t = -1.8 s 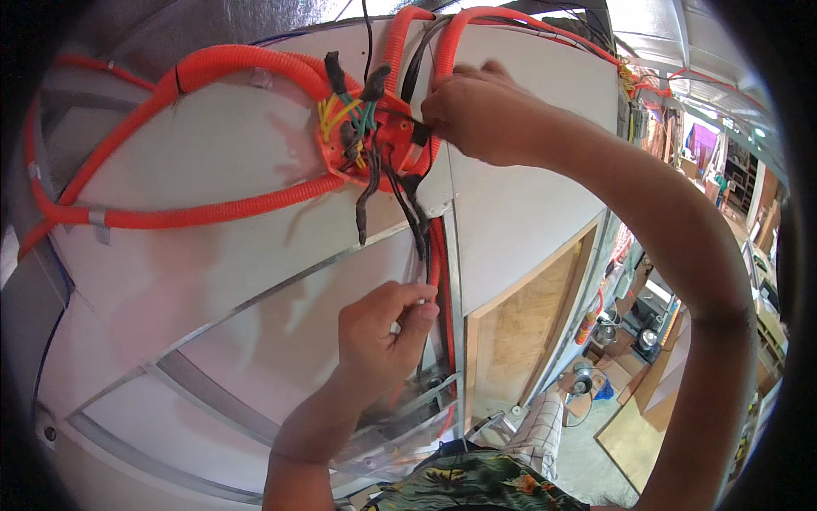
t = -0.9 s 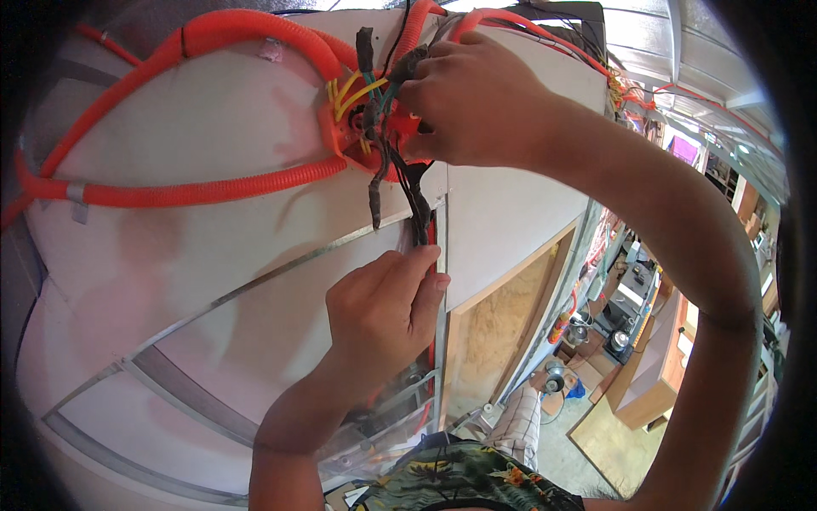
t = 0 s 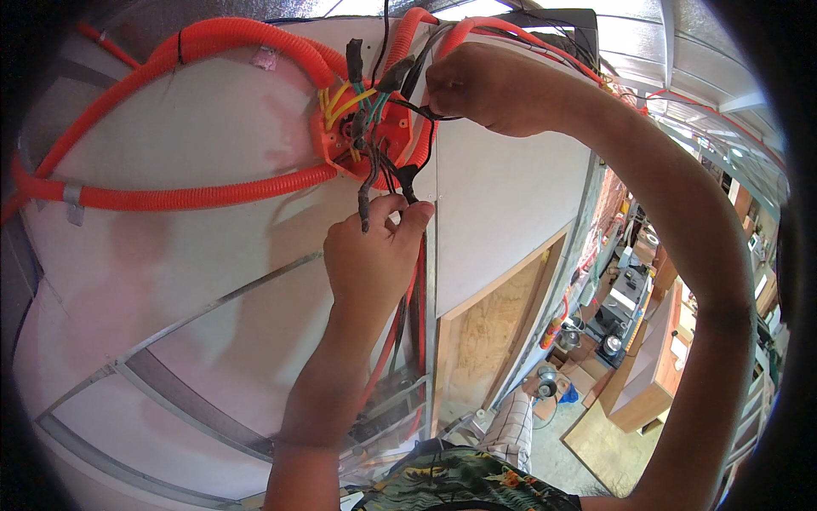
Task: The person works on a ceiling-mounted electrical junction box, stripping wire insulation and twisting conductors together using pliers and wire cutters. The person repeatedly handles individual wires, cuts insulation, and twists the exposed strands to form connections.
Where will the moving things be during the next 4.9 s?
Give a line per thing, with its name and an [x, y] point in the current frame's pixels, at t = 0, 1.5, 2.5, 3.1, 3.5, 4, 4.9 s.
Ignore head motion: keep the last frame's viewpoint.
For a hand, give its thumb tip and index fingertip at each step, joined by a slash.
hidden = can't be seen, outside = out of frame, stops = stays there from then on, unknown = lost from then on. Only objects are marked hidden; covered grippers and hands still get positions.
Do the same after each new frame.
thin black wire with a free end: [437, 118] [444, 129] [420, 170] [436, 141] [426, 143] [441, 123] [441, 120]
black wire splice with a tape flap: [408, 189] [424, 203] stops
left hand: [415, 208]/[400, 212] [247, 200]/[241, 197] [439, 106]/[436, 99] [437, 96]/[428, 85] [418, 115]/[418, 89] [395, 119]/[395, 108] [388, 119]/[401, 103]
right hand: [432, 103]/[454, 103] [457, 96]/[460, 87] [428, 169]/[418, 172] [447, 141]/[433, 146] [432, 138]/[417, 138] [431, 123]/[415, 123] [438, 119]/[427, 117]

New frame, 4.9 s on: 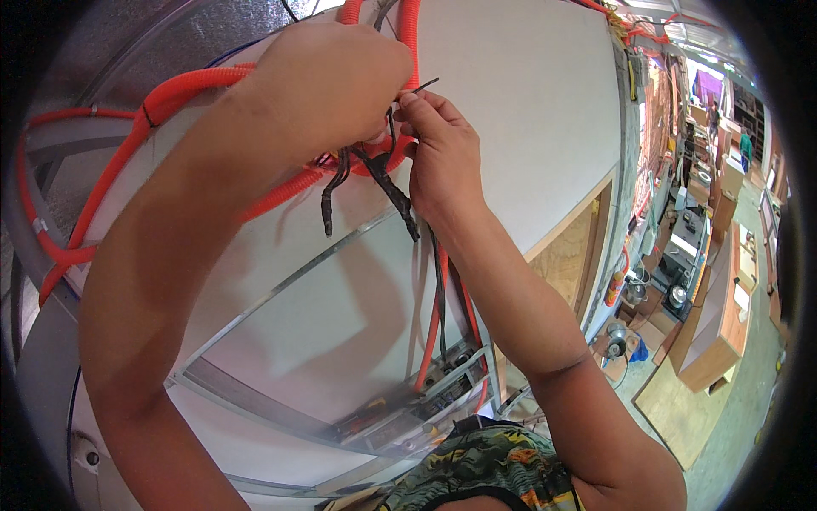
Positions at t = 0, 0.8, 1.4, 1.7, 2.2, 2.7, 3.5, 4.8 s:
thin black wire with a free end: [412, 92] [410, 95] [416, 86] [419, 88] [419, 87] [407, 82] [410, 81] [407, 74]
left hand: [355, 108]/[365, 87] [364, 77]/[367, 70] [359, 124]/[367, 92] [364, 122]/[369, 90] [363, 96]/[363, 91] [368, 61]/[356, 58] [338, 90]/[361, 84] [361, 100]/[348, 97]
right hand: [406, 92]/[398, 93] [404, 93]/[394, 98] [410, 84]/[402, 88] [407, 90]/[397, 95] [405, 92]/[398, 99] [411, 75]/[403, 84] [408, 77]/[403, 85] [400, 79]/[395, 82]

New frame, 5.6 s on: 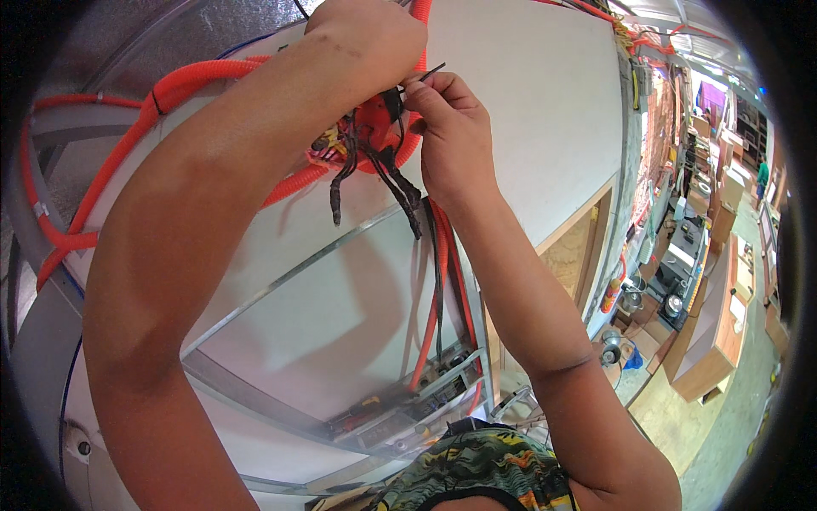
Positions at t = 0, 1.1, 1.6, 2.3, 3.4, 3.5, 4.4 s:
left hand: [368, 55]/[371, 42] [371, 104]/[363, 100] [375, 39]/[369, 30] [371, 83]/[359, 76] [359, 53]/[353, 49] [373, 43]/[367, 40] [304, 142]/[355, 109]
right hand: [412, 81]/[409, 88] [401, 78]/[397, 80] [412, 77]/[412, 81] [414, 85]/[408, 98] [413, 80]/[408, 86] [418, 79]/[412, 86] [419, 66]/[414, 69]

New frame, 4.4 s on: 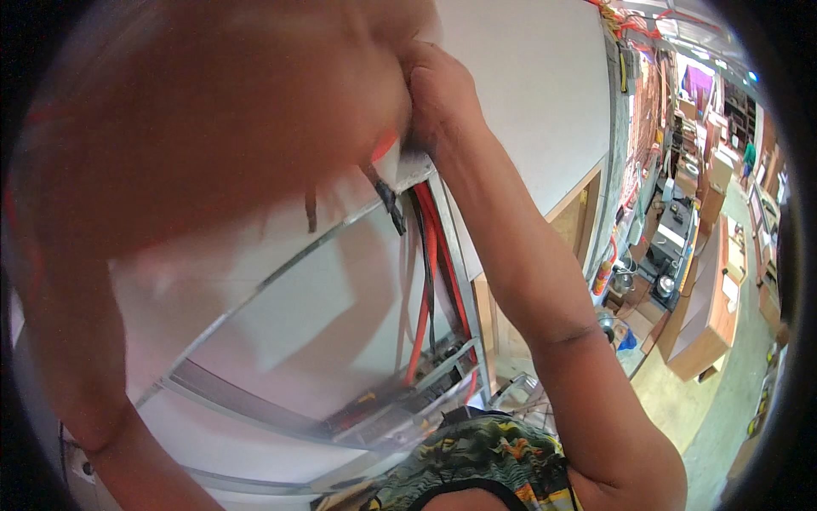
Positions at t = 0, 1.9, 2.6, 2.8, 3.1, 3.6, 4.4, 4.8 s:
slim gray-black taped wire splice: [311, 210] [311, 210] [311, 210] [311, 210] [311, 210] [225, 151] [377, 199] [299, 144]
left hand: [271, 137]/[327, 96] [411, 456]/[409, 454] [377, 402]/[377, 398] [297, 322]/[291, 321] [305, 210]/[284, 188] [222, 160]/[226, 147] [370, 199]/[376, 186] [308, 141]/[291, 127]
right hand: [399, 50]/[395, 53] [569, 345]/[573, 343] [559, 368]/[564, 366] [559, 367]/[563, 367] [561, 367]/[565, 367] [562, 365]/[566, 365] [561, 364]/[565, 363] [551, 344]/[551, 338]

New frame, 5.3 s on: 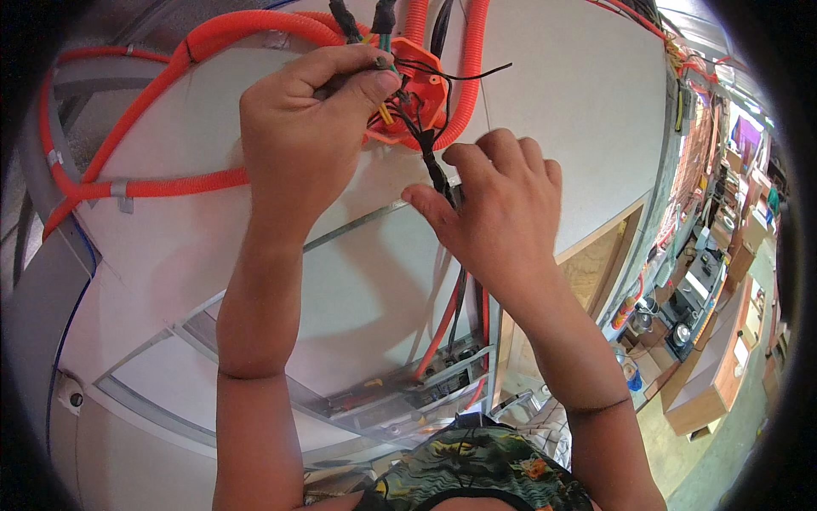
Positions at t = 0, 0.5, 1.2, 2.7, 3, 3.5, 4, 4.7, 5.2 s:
slim gray-black taped wire splice: [384, 65] [383, 70] [385, 69] [415, 189] [305, 144] [315, 144] [347, 164] [351, 170] [429, 148]
black wire splice with a tape flap: [435, 167] [463, 143] [459, 145] [455, 149] [454, 148] [452, 148] [446, 151] [447, 155] [449, 163]
left hand: [388, 73]/[381, 57] [388, 78]/[383, 67] [387, 78]/[388, 62] [403, 178]/[396, 164] [304, 148]/[298, 132] [322, 152]/[309, 131] [356, 169]/[337, 148] [371, 169]/[350, 151] [427, 165]/[434, 149]
right hand: [435, 192]/[459, 172] [472, 156]/[477, 146] [467, 157]/[474, 151] [459, 164]/[468, 156] [461, 162]/[467, 154] [459, 164]/[468, 156] [450, 170]/[464, 160] [455, 171]/[462, 140] [444, 192]/[460, 177]

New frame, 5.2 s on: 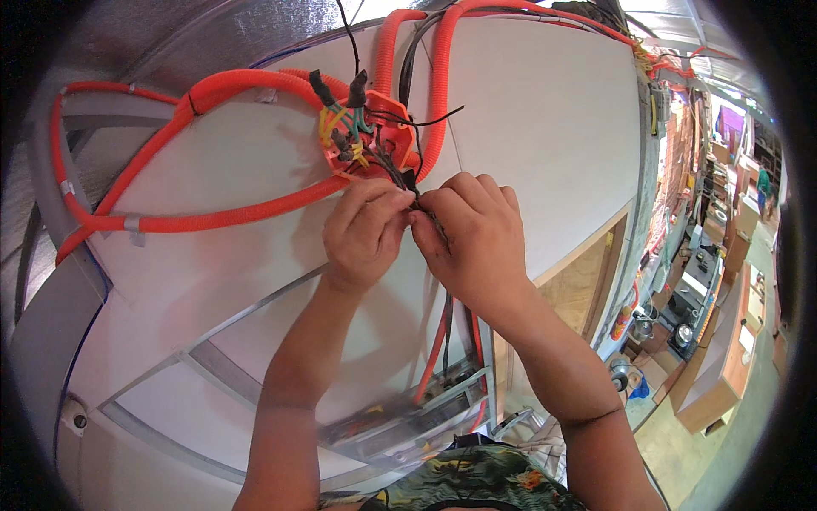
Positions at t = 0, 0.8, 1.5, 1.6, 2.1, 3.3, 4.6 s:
thin black wire with a free end: [423, 124] [423, 124] [434, 106] [433, 94] [402, 57] [417, 62] hidden
slim gray-black taped wire splice: [400, 187] [392, 196] [326, 195] [329, 208] [375, 207] stops
left hand: [401, 201]/[404, 187] [385, 177]/[391, 160] [358, 174]/[359, 165] [356, 180]/[358, 171] [377, 183]/[381, 165] [357, 186]/[357, 164] [308, 394]/[306, 391]
right hand: [415, 223]/[428, 209] [408, 212]/[419, 198] [451, 96]/[434, 105] [453, 84]/[437, 89] [417, 44]/[401, 49] [427, 52]/[412, 51] [545, 96]/[538, 75]

